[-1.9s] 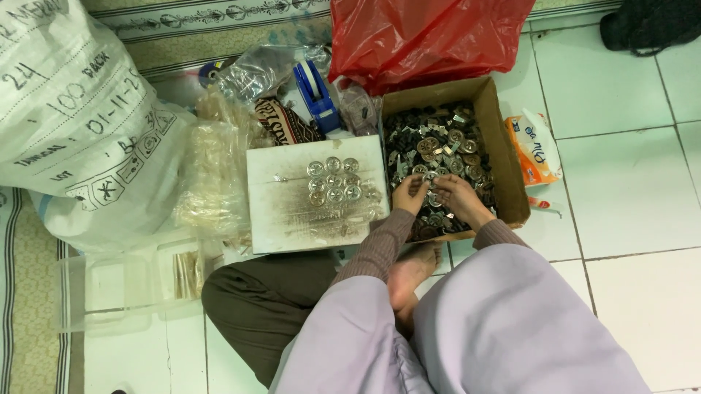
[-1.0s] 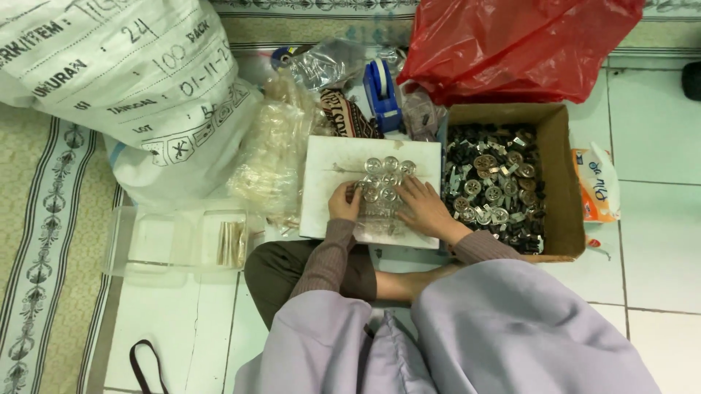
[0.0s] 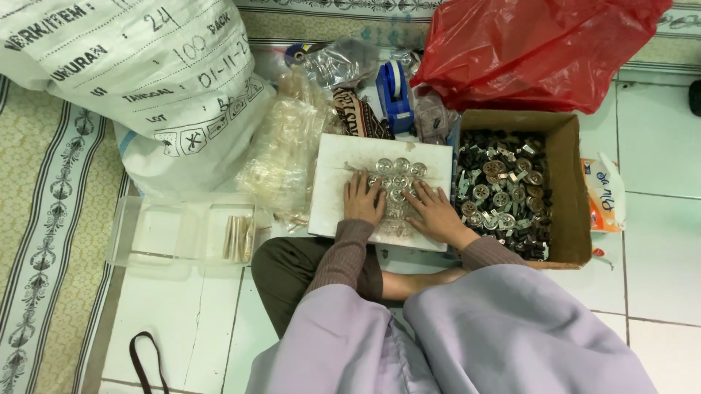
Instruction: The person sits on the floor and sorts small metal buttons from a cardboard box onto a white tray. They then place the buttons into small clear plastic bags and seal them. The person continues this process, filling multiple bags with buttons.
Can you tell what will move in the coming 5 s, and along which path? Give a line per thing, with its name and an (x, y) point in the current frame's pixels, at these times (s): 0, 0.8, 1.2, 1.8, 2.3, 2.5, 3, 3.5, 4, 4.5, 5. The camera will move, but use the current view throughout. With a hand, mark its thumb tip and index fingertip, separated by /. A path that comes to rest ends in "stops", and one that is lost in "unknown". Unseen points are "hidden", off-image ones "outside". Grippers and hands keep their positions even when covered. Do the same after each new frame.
clear plastic bag: hidden hidden hidden hidden (274, 161) (269, 161) (333, 184) (370, 207) (373, 184) (365, 178) (326, 193)
left hand: (385, 193)/(379, 180) (386, 194)/(384, 177) (344, 177)/(329, 160) (293, 187)/(279, 170) (291, 181)/(286, 174) (299, 182)/(287, 173) (301, 174)/(314, 175) (342, 178)/(336, 172) (323, 185)/(311, 170) (304, 196)/(279, 195) (365, 190)/(362, 187)
right hand: (406, 219)/(402, 192) (407, 218)/(403, 190) (375, 196)/(369, 169) (297, 184)/(291, 164) (281, 175)/(289, 167) (269, 158)/(278, 163) (340, 192)/(332, 190) (398, 212)/(390, 216) (421, 178)/(419, 180) (416, 152)/(415, 154) (363, 182)/(361, 179)

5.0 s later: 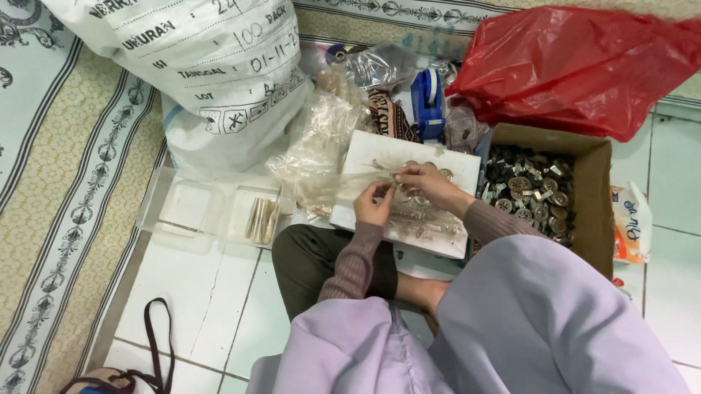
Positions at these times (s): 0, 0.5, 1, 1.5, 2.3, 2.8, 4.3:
clear plastic bag: (356, 186) (350, 185) (355, 186) (362, 183) (365, 185) (341, 167) (391, 192)
left hand: (393, 188)/(391, 185) (379, 185)/(376, 186) (381, 187)/(379, 186) (389, 185)/(387, 183) (392, 179)/(390, 177) (334, 168)/(333, 165) (379, 181)/(378, 181)
right hand: (394, 179)/(392, 176) (404, 193)/(397, 179) (408, 178)/(412, 180) (405, 182)/(405, 185) (401, 169)/(402, 168) (403, 202)/(407, 183) (432, 144)/(434, 151)

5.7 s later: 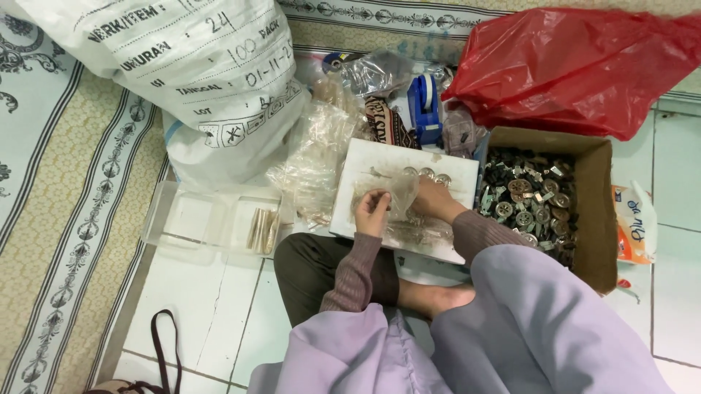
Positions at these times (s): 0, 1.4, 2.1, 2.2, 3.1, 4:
left hand: (389, 193)/(387, 193) (375, 187)/(374, 187) (389, 181)/(387, 180) (391, 181)/(389, 181) (389, 182)/(388, 181) (402, 184)/(399, 181)
right hand: (403, 201)/(410, 193) (430, 151)/(429, 153) (411, 180)/(417, 165) (412, 182)/(416, 166) (407, 170)/(411, 163) (425, 183)/(430, 167)

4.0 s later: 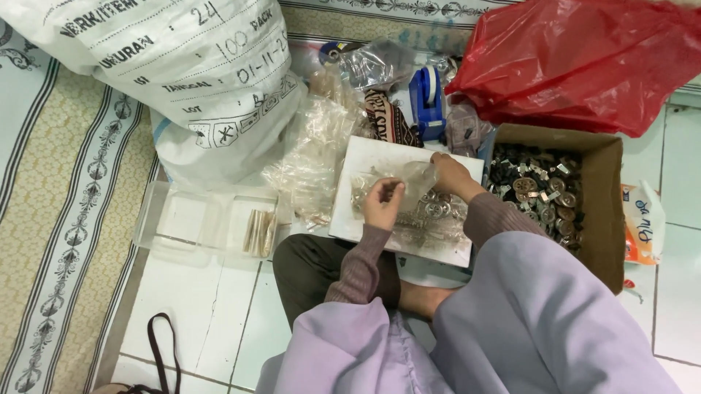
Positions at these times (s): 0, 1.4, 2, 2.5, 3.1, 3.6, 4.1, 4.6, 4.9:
clear plastic bag: (399, 184) (361, 176) (405, 186) (388, 188) (405, 193) (401, 191) (383, 191) (395, 191) (401, 189)
round silver metal button: hidden hidden (431, 209) (431, 209) (434, 211) (451, 182) hidden hidden hidden
round silver metal button: hidden (423, 194) (458, 146) hidden hidden hidden hidden hidden hidden
left hand: (404, 185)/(400, 182) (350, 181)/(346, 180) (408, 184)/(405, 181) (370, 185)/(368, 184) (410, 191)/(407, 188) (413, 190)/(410, 187) (357, 180)/(353, 179) (381, 179)/(378, 178) (397, 182)/(395, 181)
right hand: (426, 181)/(432, 164) (424, 205)/(427, 189) (459, 144)/(451, 143) (445, 160)/(440, 152) (427, 215)/(428, 196) (450, 185)/(451, 183) (446, 162)/(447, 156) (442, 223)/(444, 205) (440, 224)/(442, 207)

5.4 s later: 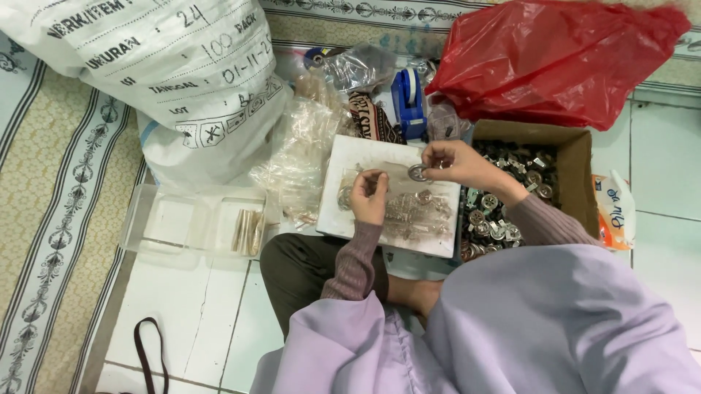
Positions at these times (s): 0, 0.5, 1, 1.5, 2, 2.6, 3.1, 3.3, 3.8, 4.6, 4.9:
clear plastic bag: (383, 184) (364, 178) (385, 176) (396, 179) (363, 174) (392, 179) (386, 179) (388, 181) (399, 170) (445, 131) (375, 136)
round silver metal button: (428, 176) (428, 176) (428, 176) (428, 176) (428, 176) (435, 173) (414, 170) (402, 174) hidden hidden hidden
round silver metal button: (423, 197) (423, 197) (424, 197) (430, 147) hidden hidden hidden hidden hidden hidden hidden
left hand: (384, 175)/(382, 173) (343, 172)/(341, 172) (370, 169)/(368, 167) (390, 173)/(386, 170) (343, 171)/(341, 170) (387, 171)/(384, 169) (383, 170)/(381, 169) (383, 171)/(381, 169) (378, 165)/(376, 163) (407, 210)/(400, 188) (407, 205)/(400, 184)
right hand: (422, 175)/(420, 169) (415, 157)/(415, 153) (426, 207)/(425, 190) (428, 150)/(429, 144) (416, 146)/(421, 142) (433, 178)/(433, 172) (418, 170)/(418, 163) (411, 172)/(408, 169) (392, 222)/(405, 177) (435, 176)/(416, 168) (411, 207)/(410, 196)

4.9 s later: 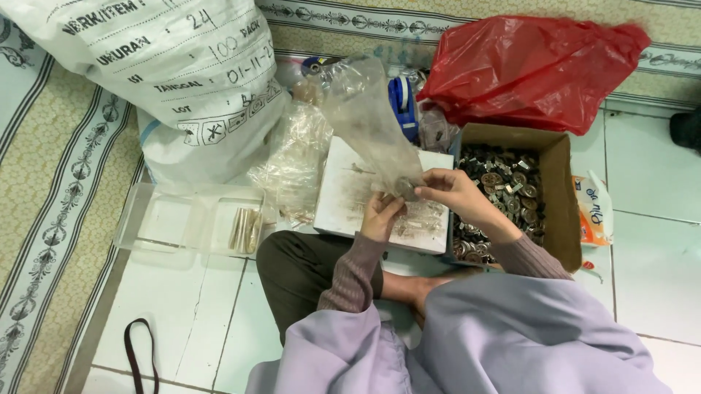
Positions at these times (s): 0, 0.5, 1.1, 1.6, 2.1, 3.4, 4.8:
clear plastic bag: (375, 131) (387, 151) (375, 175) (362, 179) (376, 172) (413, 157) (404, 194)
left hand: (405, 198)/(397, 180) (411, 203)/(392, 182) (409, 199)/(403, 201) (424, 213)/(402, 182) (417, 196)/(406, 189) (407, 188)/(401, 177) (379, 187)/(385, 180)
right hand: (410, 194)/(409, 185) (426, 178)/(426, 186) (421, 195)/(416, 181) (426, 188)/(426, 181) (427, 178)/(426, 171) (432, 178)/(416, 179) (431, 187)/(422, 180)

